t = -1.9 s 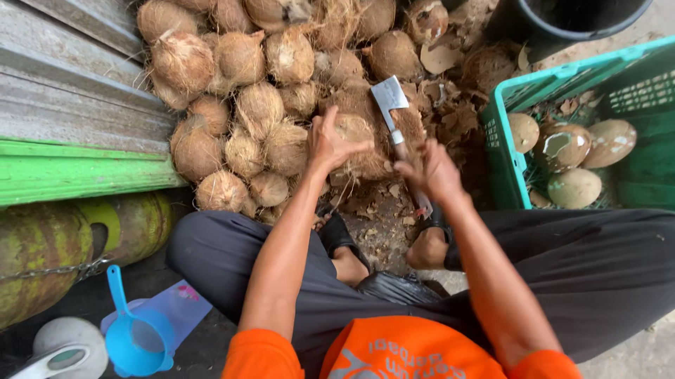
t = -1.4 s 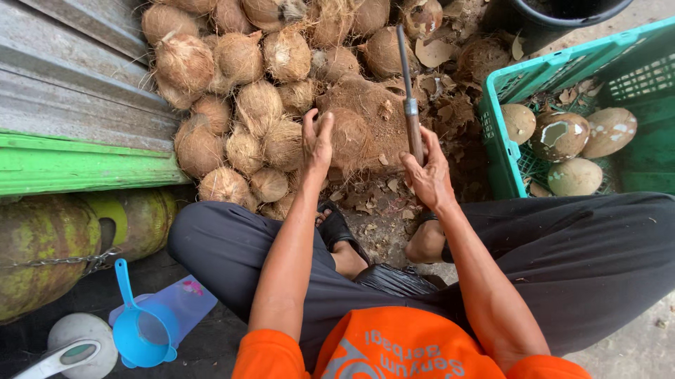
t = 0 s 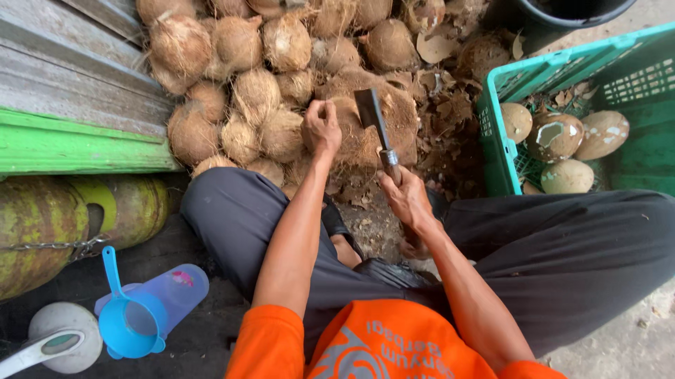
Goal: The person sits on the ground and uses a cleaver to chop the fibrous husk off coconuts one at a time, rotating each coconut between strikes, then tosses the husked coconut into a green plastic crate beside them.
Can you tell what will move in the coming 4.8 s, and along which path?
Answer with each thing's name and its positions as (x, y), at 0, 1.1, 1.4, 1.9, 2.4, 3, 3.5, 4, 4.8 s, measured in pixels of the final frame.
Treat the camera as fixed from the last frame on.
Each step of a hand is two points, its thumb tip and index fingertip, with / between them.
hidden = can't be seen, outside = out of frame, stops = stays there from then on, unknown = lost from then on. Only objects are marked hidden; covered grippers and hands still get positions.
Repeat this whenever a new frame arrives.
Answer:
cleaver with wooden handle: (386, 149) (386, 141) (398, 130) (403, 137) (389, 146) (407, 132) (411, 131) (386, 147) (375, 155)
left hand: (329, 97)/(330, 108) (323, 98)/(325, 109) (325, 101)/(325, 109) (325, 102)/(326, 109) (334, 105)/(317, 103) (328, 101)/(328, 110) (328, 101)/(325, 107) (335, 105)/(333, 110) (335, 99)/(322, 102)
right hand: (380, 168)/(384, 181) (375, 163)/(378, 172) (382, 157)/(385, 169) (381, 155)/(381, 165) (378, 164)/(385, 168) (390, 163)/(391, 171) (389, 162)/(388, 167) (378, 162)/(379, 170) (369, 171)/(378, 174)

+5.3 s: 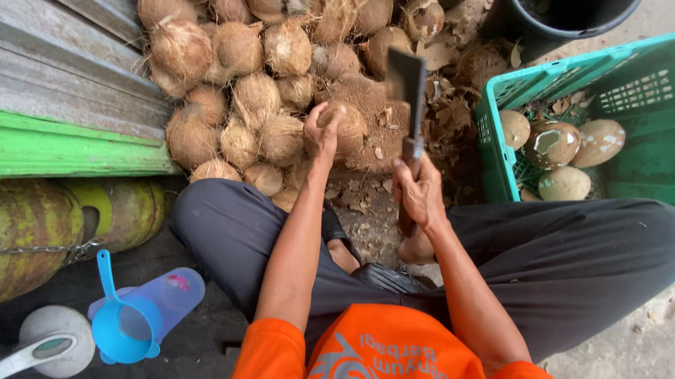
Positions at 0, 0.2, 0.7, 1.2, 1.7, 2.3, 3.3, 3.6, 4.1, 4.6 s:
cleaver with wooden handle: (412, 137) (398, 148) (380, 151) (386, 143) (379, 151) (389, 148) (385, 160) (393, 130) (387, 157) (397, 136)
left hand: (341, 106)/(328, 102) (324, 101)/(327, 107) (325, 99)/(327, 106) (319, 99)/(323, 105) (326, 103)/(325, 108) (321, 102)/(325, 106) (322, 103)/(323, 106) (324, 104)/(325, 107) (315, 98)/(317, 106) (331, 117)/(314, 119)
right hand: (398, 164)/(398, 168) (379, 168)/(383, 179) (376, 167)/(378, 171) (375, 163)/(379, 171) (377, 171)/(386, 179) (381, 170)/(394, 175) (379, 178)/(390, 187) (376, 153)/(382, 166) (376, 175)/(385, 185) (382, 160)/(390, 173)

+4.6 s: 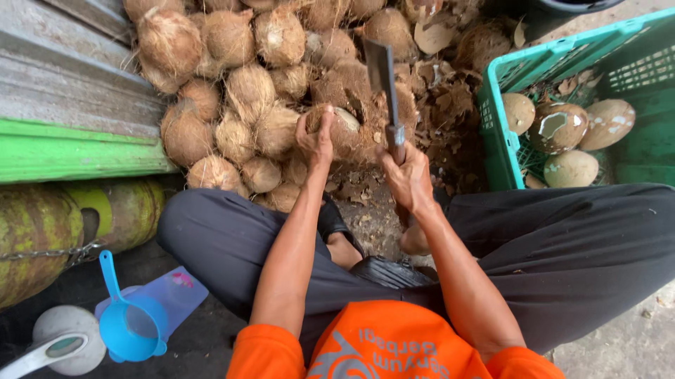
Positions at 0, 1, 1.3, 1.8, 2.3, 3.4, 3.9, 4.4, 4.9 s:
cleaver with wooden handle: (394, 127) (394, 157) (384, 160) (378, 158) (381, 154) (387, 137) (379, 148) (382, 143) (395, 128)
left hand: (327, 109)/(311, 112) (317, 104)/(316, 108) (339, 102)/(299, 104) (337, 114)/(305, 111) (327, 121)/(307, 108) (343, 158)/(312, 100) (325, 110)/(316, 108) (314, 96)/(316, 109) (317, 98)/(318, 111)
right hand: (380, 153)/(388, 165) (391, 178)/(403, 186) (376, 176)/(392, 186) (375, 180)/(382, 189) (374, 180)/(385, 189) (373, 158)/(380, 169) (368, 165)/(381, 180) (372, 161)/(381, 175) (373, 156)/(383, 172)

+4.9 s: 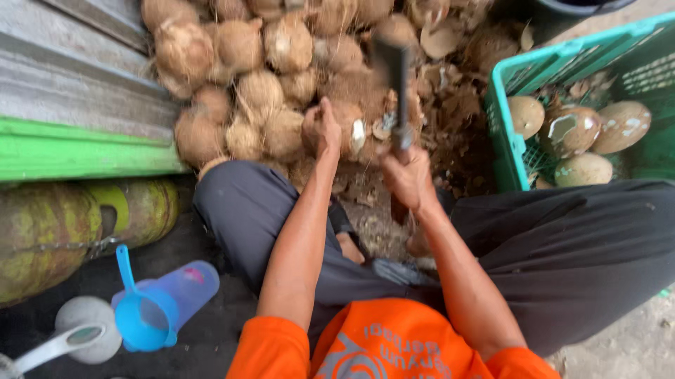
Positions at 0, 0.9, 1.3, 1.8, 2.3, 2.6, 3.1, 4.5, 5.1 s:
cleaver with wooden handle: (401, 128) (380, 146) (393, 136) (403, 130) (413, 128) (394, 134) (390, 137) (405, 136) (411, 135)
left hand: (324, 99)/(326, 112) (323, 102)/(330, 117) (336, 112)/(320, 116) (330, 102)/(332, 111) (325, 101)/(330, 111) (323, 101)/(332, 115) (330, 104)/(334, 113) (355, 119)/(335, 101) (334, 105)/(334, 111)
right hand: (378, 156)/(388, 173) (374, 165)/(384, 180) (381, 154)/(390, 156) (388, 154)/(391, 160) (386, 151)/(393, 167) (378, 154)/(384, 166) (380, 158)/(389, 170) (390, 154)/(401, 171) (384, 155)/(385, 167)

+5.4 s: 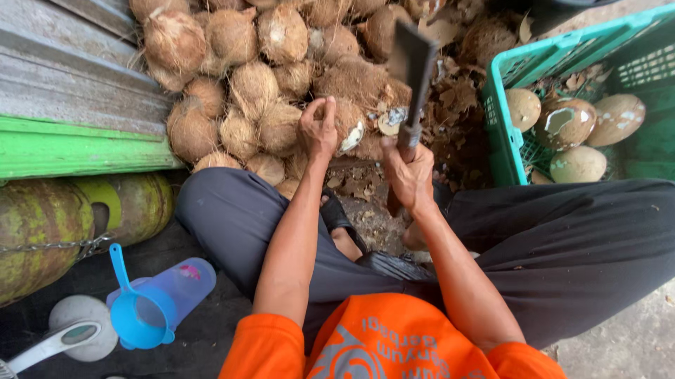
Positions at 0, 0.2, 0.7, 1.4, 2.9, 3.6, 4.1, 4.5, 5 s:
cleaver with wooden handle: (411, 123) (379, 147) (384, 137) (378, 145) (397, 134) (390, 146) (396, 142) (402, 134) (423, 122)
left hand: (331, 98)/(332, 105) (328, 101)/(325, 107) (330, 95)/(325, 101) (330, 102)/(326, 110) (335, 98)/(334, 109) (330, 99)/(334, 112) (333, 101)/(334, 111) (350, 107)/(331, 100) (336, 98)/(336, 107)
right hand: (384, 148)/(389, 171) (370, 161)/(377, 177) (374, 158)/(382, 165) (368, 164)/(375, 178) (384, 154)/(395, 172) (381, 161)/(386, 173) (383, 159)/(387, 166) (390, 154)/(399, 168) (395, 151)/(396, 166)

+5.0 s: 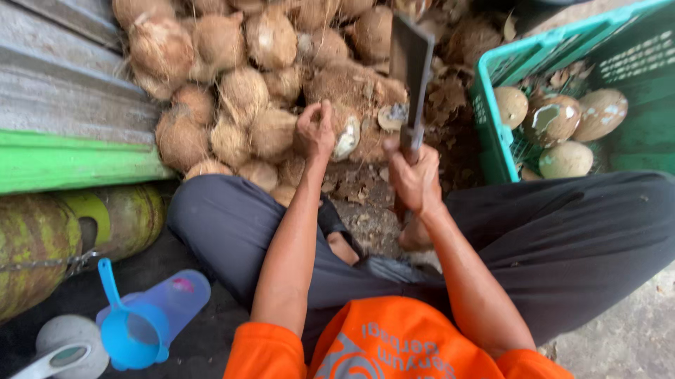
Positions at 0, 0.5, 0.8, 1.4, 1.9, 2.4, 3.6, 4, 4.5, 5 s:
cleaver with wooden handle: (412, 124) (398, 132) (386, 138) (391, 139) (387, 148) (380, 152) (374, 140) (375, 141) (380, 140) (371, 141)
brown fibrous coconut: (331, 132) (332, 131) (332, 131) (331, 134) (333, 137) (310, 166) (328, 130) stops
left hand: (325, 103)/(326, 112) (326, 104)/(325, 114) (325, 105)/(326, 118) (337, 108)/(316, 113) (324, 111)/(319, 125) (298, 137)/(301, 136) (314, 101)/(314, 105) (315, 101)/(315, 107) (319, 103)/(320, 105) (318, 106)/(322, 113)
right hand: (386, 153)/(388, 169) (375, 156)/(378, 162) (375, 157)/(379, 165) (379, 160)/(386, 171) (378, 167)/(390, 180) (372, 169)/(386, 177) (365, 151)/(377, 164) (371, 154)/(376, 164) (373, 152)/(378, 154) (367, 156)/(374, 161)

